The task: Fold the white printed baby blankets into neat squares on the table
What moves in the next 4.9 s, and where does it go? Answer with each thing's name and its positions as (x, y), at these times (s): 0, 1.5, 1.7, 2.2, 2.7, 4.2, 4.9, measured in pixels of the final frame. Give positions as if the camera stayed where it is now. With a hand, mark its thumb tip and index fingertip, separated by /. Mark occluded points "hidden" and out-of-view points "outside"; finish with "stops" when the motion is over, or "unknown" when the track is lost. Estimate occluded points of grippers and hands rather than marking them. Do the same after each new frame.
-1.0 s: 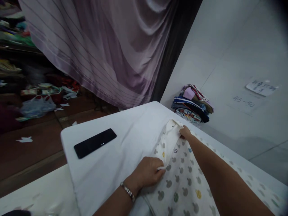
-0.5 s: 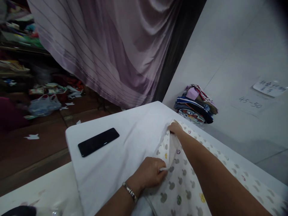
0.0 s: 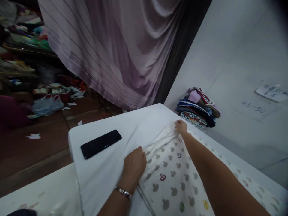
white mushroom-print baby blanket: (189, 174) (189, 174) (189, 175) (195, 181) (195, 179) (185, 174) (208, 166)
left hand: (142, 153)/(142, 156) (135, 155)/(137, 153) (135, 153)/(137, 152) (133, 151)/(135, 150) (140, 151)/(142, 150) (134, 149)/(136, 148) (131, 152)/(133, 150)

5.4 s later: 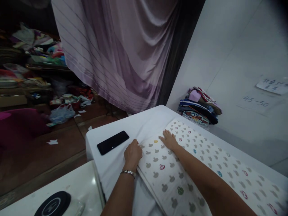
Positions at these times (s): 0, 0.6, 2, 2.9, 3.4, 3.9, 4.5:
white mushroom-print baby blanket: (212, 165) (218, 177) (233, 202) (243, 210) (241, 211) (238, 208) (239, 205)
left hand: (136, 148)/(139, 147) (136, 148)/(138, 146) (138, 157)/(134, 155) (137, 170)/(138, 173) (132, 176)/(134, 179) (137, 180)/(137, 184) (155, 180)/(153, 182)
right hand: (161, 137)/(163, 132) (170, 156)/(174, 146) outside outside outside outside outside

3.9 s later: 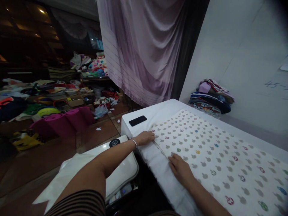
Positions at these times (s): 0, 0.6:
left hand: (152, 139)/(152, 142) (163, 140)/(162, 142)

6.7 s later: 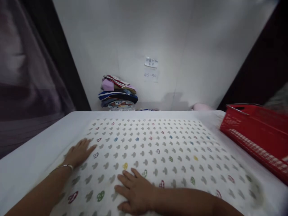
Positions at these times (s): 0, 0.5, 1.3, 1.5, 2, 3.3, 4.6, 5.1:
white mushroom-print baby blanket: (151, 153) (151, 153) (149, 153) (148, 154) (146, 152) stops
right hand: (118, 213)/(113, 186) (173, 197)/(170, 174) (260, 179)/(259, 181) (257, 185)/(259, 186) (260, 185)/(262, 187) (253, 173)/(253, 174) (207, 147)/(207, 142) (195, 130)/(194, 127)

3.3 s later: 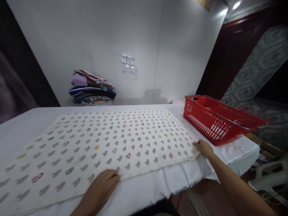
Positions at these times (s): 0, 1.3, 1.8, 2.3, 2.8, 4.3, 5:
left hand: (118, 180)/(121, 180) (87, 163)/(90, 154) unknown
right hand: (195, 142)/(197, 144) (171, 130)/(172, 127) (163, 119)/(164, 117) (156, 115)/(158, 112) (151, 112)/(150, 112) unknown

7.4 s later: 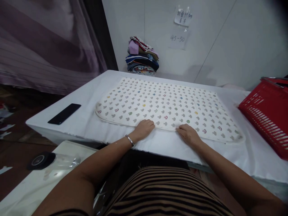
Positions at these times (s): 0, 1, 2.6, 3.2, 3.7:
white mushroom-print baby blanket: (162, 105) (164, 105) (156, 101) stops
left hand: (152, 126)/(152, 128) (153, 129)/(152, 130) (107, 123)/(111, 123) (100, 119)/(101, 120) (92, 115)/(92, 114)
right hand: (178, 131)/(175, 131) (184, 134)/(178, 131) (158, 134)/(154, 131) (153, 133)/(144, 129) (146, 131)/(136, 131)

